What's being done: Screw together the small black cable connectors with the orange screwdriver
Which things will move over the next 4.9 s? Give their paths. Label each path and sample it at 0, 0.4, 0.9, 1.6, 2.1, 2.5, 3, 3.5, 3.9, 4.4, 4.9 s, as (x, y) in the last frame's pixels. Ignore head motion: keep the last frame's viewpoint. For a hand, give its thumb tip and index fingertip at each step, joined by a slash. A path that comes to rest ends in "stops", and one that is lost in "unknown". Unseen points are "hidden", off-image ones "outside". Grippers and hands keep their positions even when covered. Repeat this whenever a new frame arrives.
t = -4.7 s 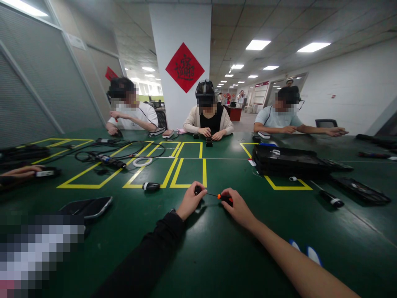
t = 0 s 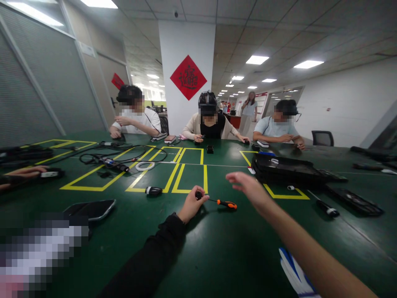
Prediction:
right hand: (230, 186)/(225, 186) (223, 207)/(221, 204) (224, 206)/(220, 204) stops

